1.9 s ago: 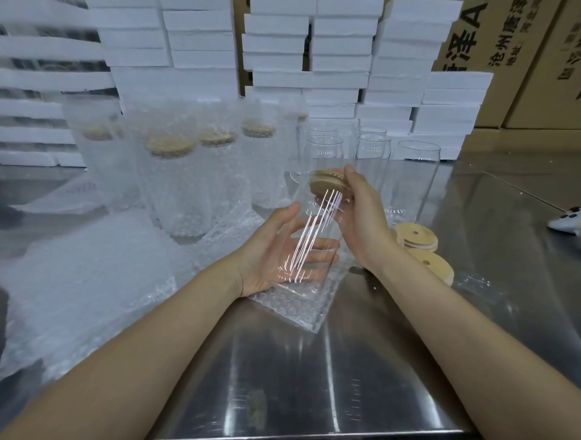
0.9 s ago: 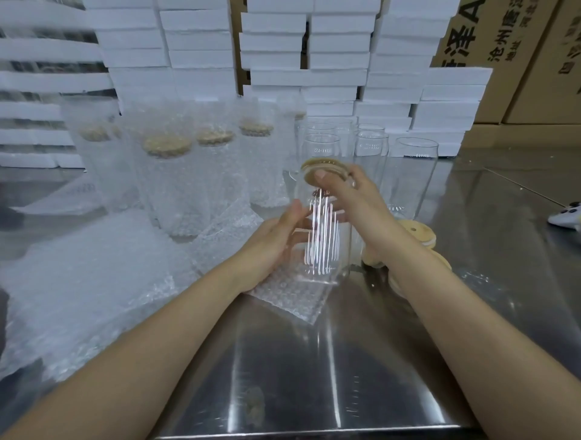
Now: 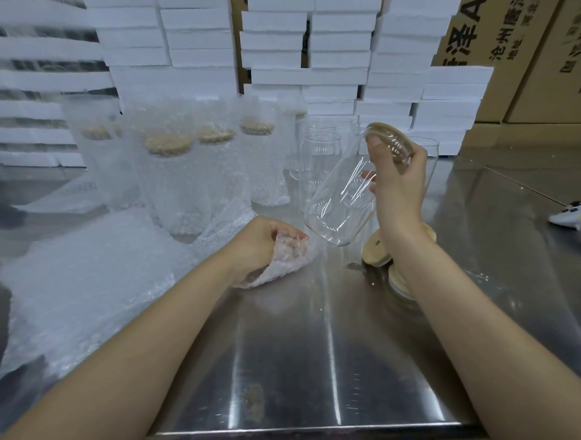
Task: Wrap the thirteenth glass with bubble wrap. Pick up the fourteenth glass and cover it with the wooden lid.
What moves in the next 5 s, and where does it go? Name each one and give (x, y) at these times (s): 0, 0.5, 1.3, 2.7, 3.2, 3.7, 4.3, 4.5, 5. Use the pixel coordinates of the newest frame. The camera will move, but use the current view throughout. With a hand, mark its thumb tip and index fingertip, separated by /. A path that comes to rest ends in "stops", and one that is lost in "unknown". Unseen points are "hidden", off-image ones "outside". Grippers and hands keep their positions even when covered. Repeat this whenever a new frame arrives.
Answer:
clear drinking glass: (354, 189) (344, 173) (309, 181) (254, 192) (271, 182) (274, 196) (311, 192) (317, 184) (287, 188)
round wooden lid: (389, 142) (399, 143) (375, 155) (290, 179) (277, 165) (271, 152) (330, 146) (364, 147) (309, 150)
bubble wrap pouch: (250, 245) (255, 240) (246, 212) (255, 196) (280, 178) (276, 183) (315, 181) (334, 170) (295, 170)
left hand: (288, 251)/(308, 245) (301, 228)/(309, 229) (293, 223)/(281, 155) (294, 218)/(262, 141) (310, 207)/(238, 136) (273, 162)/(251, 146) (255, 195)/(269, 195) (270, 190)/(297, 215) (271, 228)/(283, 223)
right hand: (370, 137)/(388, 139) (382, 136)/(395, 146) (344, 156)/(377, 158) (298, 191)/(297, 182) (359, 150)/(364, 131) (271, 222)/(308, 154) (286, 210)/(339, 175) (295, 195)/(361, 176) (266, 206)/(331, 161)

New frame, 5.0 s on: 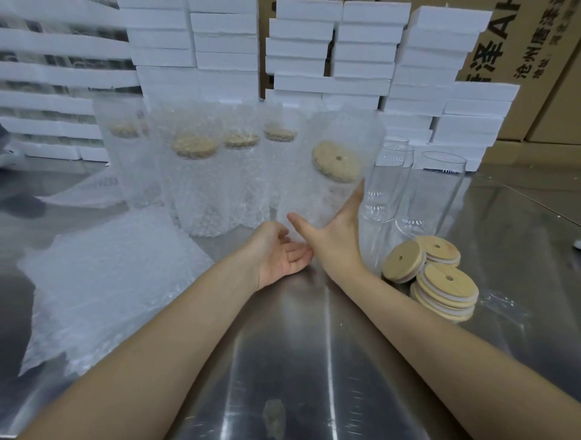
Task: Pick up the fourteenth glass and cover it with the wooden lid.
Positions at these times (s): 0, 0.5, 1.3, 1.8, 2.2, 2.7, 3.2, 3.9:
clear drinking glass: (318, 200) (283, 185) (295, 183) stops
round wooden lid: (337, 161) (290, 143) stops
bubble wrap pouch: (325, 181) (284, 175) (296, 169) stops
clear drinking glass: (345, 179) (345, 179) (342, 184) (341, 192) (336, 197) (323, 191) stops
left hand: (291, 236)/(302, 232) (271, 229)/(278, 219) (291, 237)/(306, 225) (308, 226)/(308, 211) (335, 236)/(323, 183) (337, 225)/(308, 173) (340, 216)/(298, 154) (332, 221)/(307, 182)
right hand: (288, 214)/(355, 172) (268, 199)/(314, 163) (329, 205)/(362, 191) (321, 214)/(360, 190) (314, 210)/(350, 173) (312, 211)/(343, 168) (358, 171)/(309, 186) (340, 178)/(317, 186)

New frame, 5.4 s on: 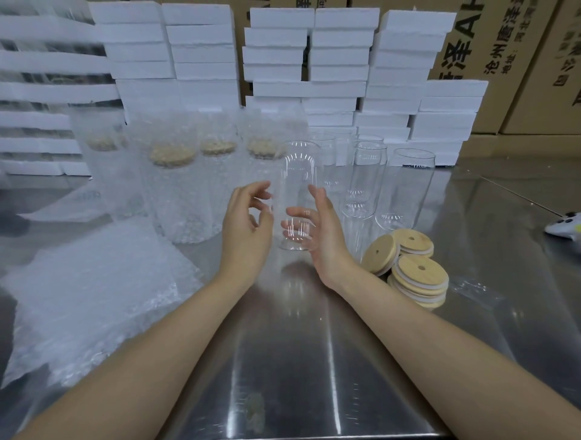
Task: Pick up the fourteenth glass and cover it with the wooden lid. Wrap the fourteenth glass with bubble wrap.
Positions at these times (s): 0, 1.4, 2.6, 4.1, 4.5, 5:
clear drinking glass: (297, 195) (280, 213) (307, 228) (290, 213) (307, 212) (314, 206)
round wooden lid: (380, 255) hidden (310, 176) (296, 168) (316, 166) (321, 163)
bubble wrap pouch: (95, 283) (95, 283) (95, 283) (239, 242) (240, 257) (237, 249)
left hand: (265, 207)/(270, 182) (302, 221)/(266, 187) (326, 249)/(304, 198) (244, 185)/(227, 165) (289, 221)/(275, 233) (282, 255)/(279, 260)
right hand: (315, 186)/(303, 184) (325, 254)/(330, 231) (305, 184)/(304, 170) (279, 231)/(324, 166) (287, 224)/(347, 165) (295, 219)/(349, 168)

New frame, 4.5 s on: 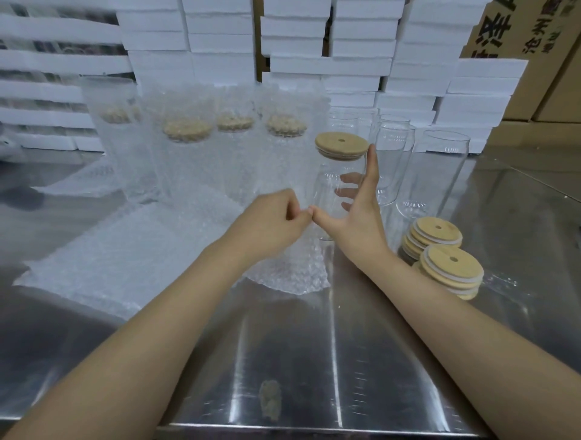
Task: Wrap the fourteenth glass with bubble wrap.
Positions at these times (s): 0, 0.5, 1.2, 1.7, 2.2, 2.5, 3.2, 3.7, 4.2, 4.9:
clear drinking glass: (338, 191) (346, 184) (346, 184) (346, 184) (346, 184) (346, 184) (377, 160) (357, 183) (304, 194) (277, 203)
round wooden lid: (341, 144) (348, 141) (348, 141) (348, 141) (348, 141) (348, 141) (421, 134) (400, 151) (346, 181) (329, 207)
bubble wrap pouch: (259, 238) (255, 230) (280, 215) (263, 175) (244, 208) (244, 209) (261, 219) (275, 214) (271, 200) (277, 203)
left hand: (308, 203)/(292, 216) (299, 239)/(295, 244) (292, 145)/(293, 154) (208, 161)/(218, 162) (289, 237)/(287, 239) (293, 242)/(280, 242) (290, 221)/(290, 235) (305, 166)/(311, 172) (343, 216)/(324, 144) (290, 228)/(314, 159)
right hand: (306, 207)/(373, 145) (314, 202)/(374, 149) (314, 205)/(309, 159) (318, 214)/(297, 209) (356, 194)/(333, 183) (335, 177)/(344, 143) (402, 132)/(418, 127) (372, 151)/(400, 144) (315, 184)/(349, 181) (330, 181)/(319, 197)

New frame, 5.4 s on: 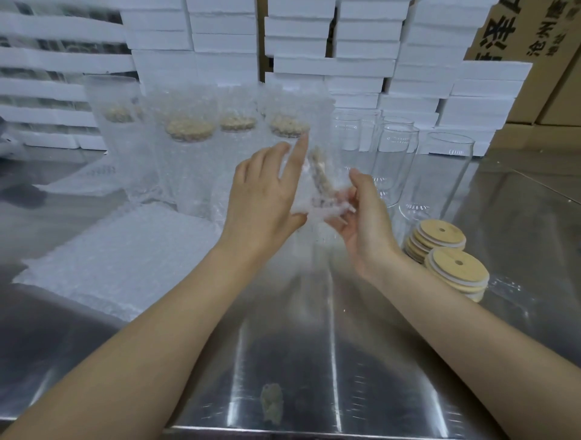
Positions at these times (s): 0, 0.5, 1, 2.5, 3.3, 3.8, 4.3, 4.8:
clear drinking glass: (272, 189) (305, 192) (315, 207) (366, 172) (360, 189) (342, 197) (319, 197) (237, 180)
round wooden lid: (320, 174) (303, 141) (317, 155) (422, 147) (380, 140) (361, 149) (322, 147) (231, 129)
bubble wrap pouch: (281, 189) (312, 182) (316, 188) (385, 154) (365, 172) (344, 181) (324, 182) (237, 161)
left hand: (298, 217)/(295, 137) (329, 186)/(279, 145) (283, 178)/(294, 169) (342, 222)/(334, 214) (313, 197)/(287, 202) (288, 224)/(294, 198) (312, 219)/(291, 172) (264, 144)/(224, 150)
right hand: (342, 173)/(337, 190) (377, 144)/(371, 139) (357, 156)/(351, 171) (365, 152)/(390, 172) (340, 173)/(370, 157) (359, 158)/(362, 147) (304, 207)/(321, 176) (273, 189)/(300, 162)

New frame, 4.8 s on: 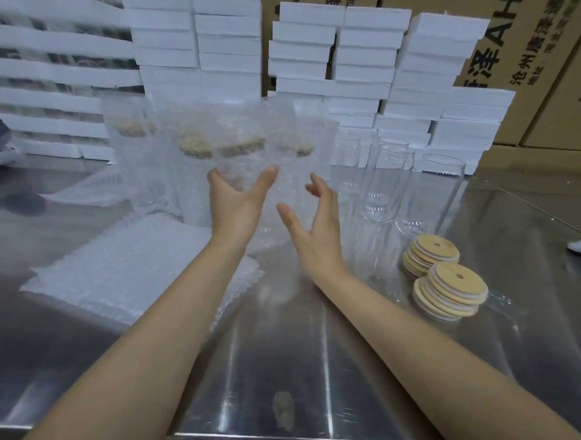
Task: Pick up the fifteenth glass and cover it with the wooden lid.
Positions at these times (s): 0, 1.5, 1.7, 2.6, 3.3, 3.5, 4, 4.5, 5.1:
clear drinking glass: (247, 195) (255, 204) stops
round wooden lid: (242, 147) (256, 156) stops
clear drinking glass: (430, 196) (430, 196) (445, 192) (322, 189) (328, 209) (340, 210) (335, 219) (331, 216) (328, 215)
round wooden lid: (437, 246) (437, 246) (437, 246) (437, 246) (437, 246) (437, 246) (437, 246) (436, 247) (390, 183)
left hand: (274, 162)/(233, 166) (304, 239)/(316, 232) (308, 241)/(322, 238) (341, 230)/(310, 177) (335, 234)/(323, 191) (353, 241)/(323, 195) (332, 206)/(328, 215) (341, 235)/(316, 194) (340, 231)/(313, 193)
right hand: (280, 204)/(306, 179) (407, 191)/(423, 148) (409, 192)/(438, 158) (307, 206)/(343, 175) (308, 234)/(346, 175) (345, 194)/(350, 171) (370, 197)/(367, 211) (410, 244)/(417, 235) (381, 176)/(379, 170)

